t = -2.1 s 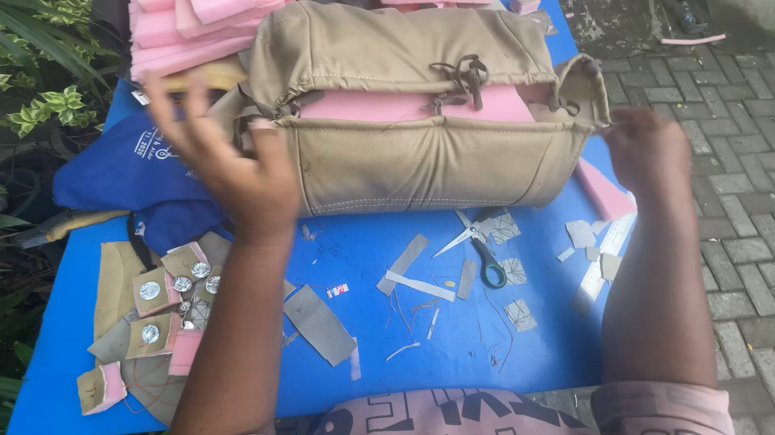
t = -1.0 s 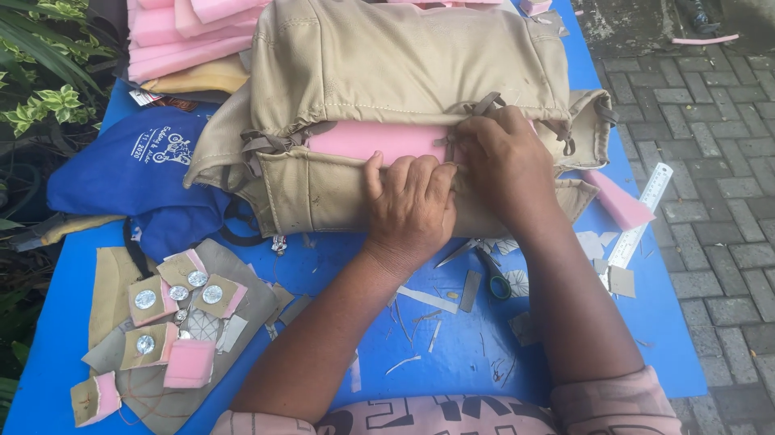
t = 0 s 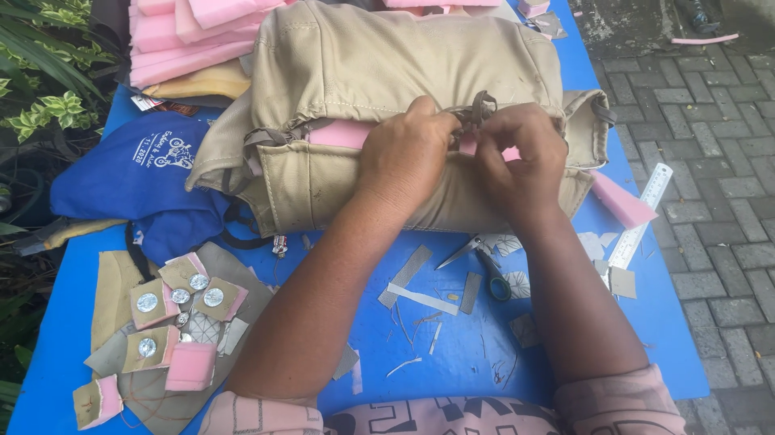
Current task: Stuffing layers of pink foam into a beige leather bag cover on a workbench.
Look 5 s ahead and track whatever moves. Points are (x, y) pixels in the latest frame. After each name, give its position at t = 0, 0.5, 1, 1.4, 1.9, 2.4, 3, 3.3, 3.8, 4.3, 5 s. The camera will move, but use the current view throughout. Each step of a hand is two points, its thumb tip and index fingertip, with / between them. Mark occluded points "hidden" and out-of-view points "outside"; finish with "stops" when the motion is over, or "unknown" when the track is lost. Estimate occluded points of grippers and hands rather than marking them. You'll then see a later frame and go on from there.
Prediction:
left hand: (441, 137)/(447, 137) (441, 130)/(443, 149) (441, 131)/(448, 140) (442, 133)/(455, 134) (443, 131)/(448, 146) (439, 128)/(443, 141) (442, 125)/(452, 137) (449, 128)/(468, 123) (446, 123)/(446, 141) (445, 124)/(448, 143) (465, 169)/(453, 138)
right hand: (485, 129)/(486, 131) (471, 142)/(473, 133) (468, 146)/(470, 139) (487, 145)/(489, 136) (473, 144)/(476, 135) (497, 143)/(497, 133) (471, 143)/(476, 136) (501, 130)/(499, 134) (478, 130)/(477, 128) (500, 126)/(497, 128) (480, 143)/(483, 138)

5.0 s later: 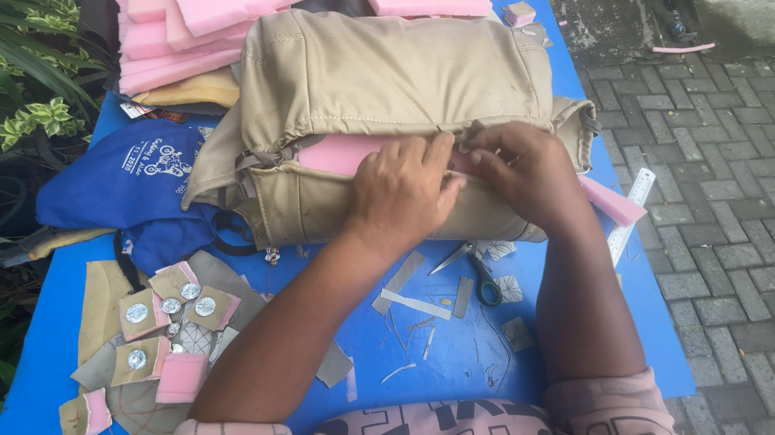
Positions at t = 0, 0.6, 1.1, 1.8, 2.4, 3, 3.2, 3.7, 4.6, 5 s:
beige leather bag cover: (395, 121) (406, 124) (399, 132) (387, 132) (387, 137) (380, 142) (383, 143) (389, 138) (366, 139) (357, 139)
left hand: (455, 175)/(443, 144) (452, 295)/(442, 259) (426, 231)/(435, 217) (263, 161)/(265, 157) (305, 163)/(299, 164) (240, 147)/(241, 132) (291, 173)/(283, 162) (252, 143)/(267, 145) (243, 134)/(253, 138) (284, 165)/(305, 136)
right hand: (470, 149)/(472, 145) (576, 182)/(560, 183) (430, 194)/(433, 182) (319, 188)/(317, 173) (306, 189)/(304, 156) (316, 148)/(305, 154) (338, 125)/(319, 141) (374, 119)/(359, 147) (299, 188)/(303, 181) (341, 143)/(342, 162)

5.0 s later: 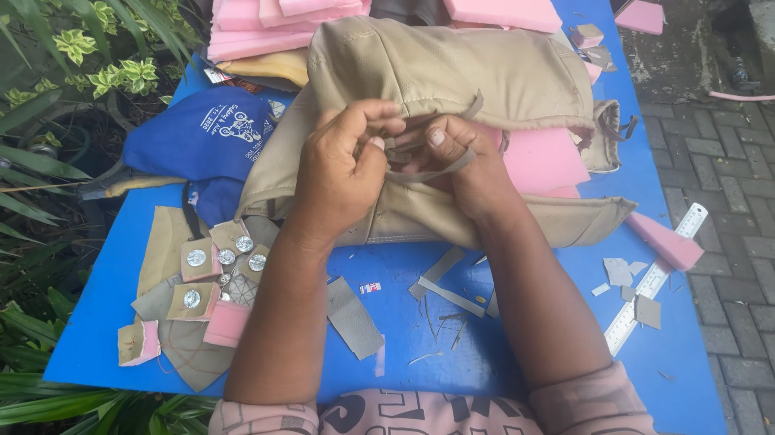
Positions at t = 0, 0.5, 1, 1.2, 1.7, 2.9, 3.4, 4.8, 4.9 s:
beige leather bag cover: (442, 121) (438, 124) (442, 122) (440, 122) (433, 117) (440, 172) (475, 177) (471, 179) (467, 189)
stack of pink foam sheets: (530, 160) (530, 160) (530, 160) (530, 160) (530, 160) (471, 159) (507, 176) (493, 129) (495, 133)
left hand: (371, 136)/(397, 111) (355, 146)/(393, 109) (355, 122)/(358, 79) (351, 127)/(353, 79) (343, 136)/(359, 122) (353, 128)/(291, 109) (374, 132)/(346, 106) (411, 71)/(380, 18) (417, 89)/(392, 48)
right hand: (426, 123)/(420, 143) (472, 141)/(479, 115) (441, 138)/(455, 126) (363, 180)/(374, 146) (537, 107)/(495, 64) (582, 149)/(575, 148) (618, 198)/(609, 183) (457, 95)/(466, 61) (467, 102)/(475, 69)

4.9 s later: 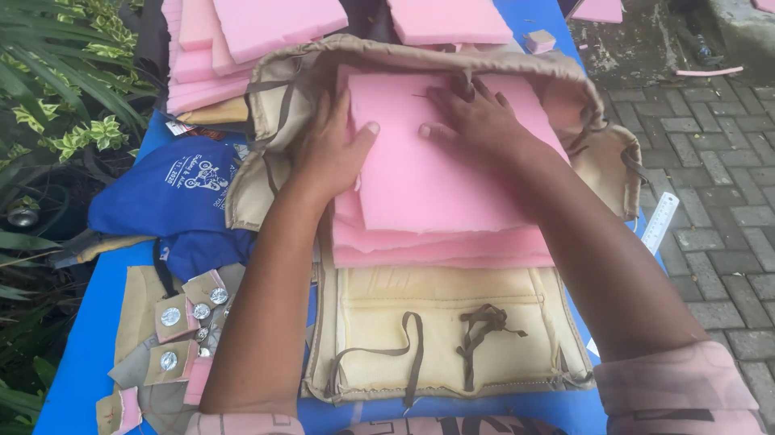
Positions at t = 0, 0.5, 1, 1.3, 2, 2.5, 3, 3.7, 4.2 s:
stack of pink foam sheets: (442, 169) (447, 171) (448, 177) (454, 174) (462, 178) (456, 172) (453, 174) (450, 185) (448, 184)
left hand: (373, 125)/(345, 86) (328, 148)/(329, 139) (335, 171)/(325, 146) (325, 166)/(322, 158) (346, 171)/(333, 131) (312, 165)/(311, 129) (369, 173)/(348, 136) (355, 182)/(350, 147) (358, 188)/(319, 148)
right hand: (423, 131)/(428, 97) (532, 198)/(543, 148) (553, 193)/(534, 183) (558, 184)/(545, 171) (568, 167)/(566, 158) (566, 183)/(557, 165) (536, 179)/(540, 157) (539, 216)/(533, 189) (513, 237)/(532, 172)

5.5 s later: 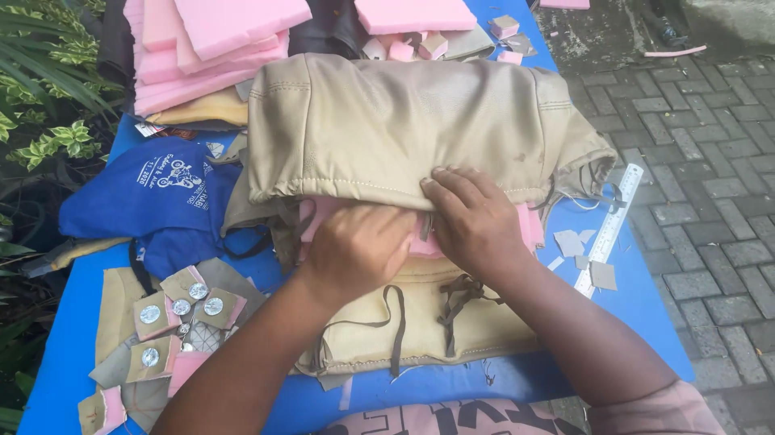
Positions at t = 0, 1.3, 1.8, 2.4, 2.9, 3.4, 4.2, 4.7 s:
beige leather bag cover: (418, 169) (407, 177) (409, 177) (403, 176) (393, 164) (409, 169) stops
left hand: (412, 237)/(417, 217) (427, 195)/(459, 201) (456, 208)/(452, 211) (445, 213)/(451, 206) (478, 215)/(456, 211) (453, 205)/(466, 205) (455, 196)/(468, 194) (457, 211)/(450, 217)
right hand: (438, 200)/(426, 185) (444, 223)/(444, 219) (462, 238)/(468, 222) (451, 285)/(448, 279) (477, 74)/(485, 80) (455, 225)/(456, 205) (474, 208)/(495, 190) (465, 207)/(466, 195)

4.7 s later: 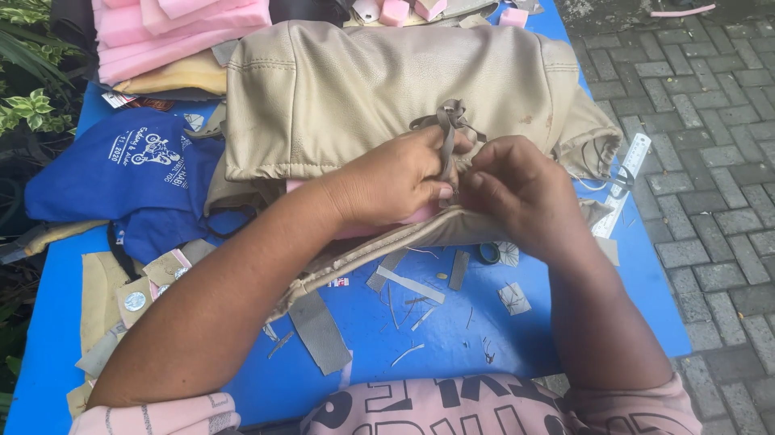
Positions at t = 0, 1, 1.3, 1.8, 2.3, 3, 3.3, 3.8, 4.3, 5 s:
beige leather bag cover: (406, 135) (409, 132) (413, 138) (412, 139) (410, 137) (415, 138) (420, 135) (415, 149) (401, 149) (400, 153)
left hand: (461, 187)/(452, 194) (427, 172)/(402, 197) (458, 190)/(454, 194) (446, 196)/(445, 195) (438, 204)/(445, 203) (457, 212)/(447, 215) (405, 214)/(395, 216) (229, 162)/(238, 167) (257, 186)/(268, 169) (265, 199)/(278, 202)
right hand: (469, 183)/(470, 169) (491, 197)/(492, 201) (474, 198)/(474, 202) (484, 193)/(486, 191) (445, 204)/(447, 193) (467, 201)/(456, 210) (477, 202)/(475, 201) (328, 241)/(318, 152) (325, 218)/(314, 168) (329, 224)/(321, 165)

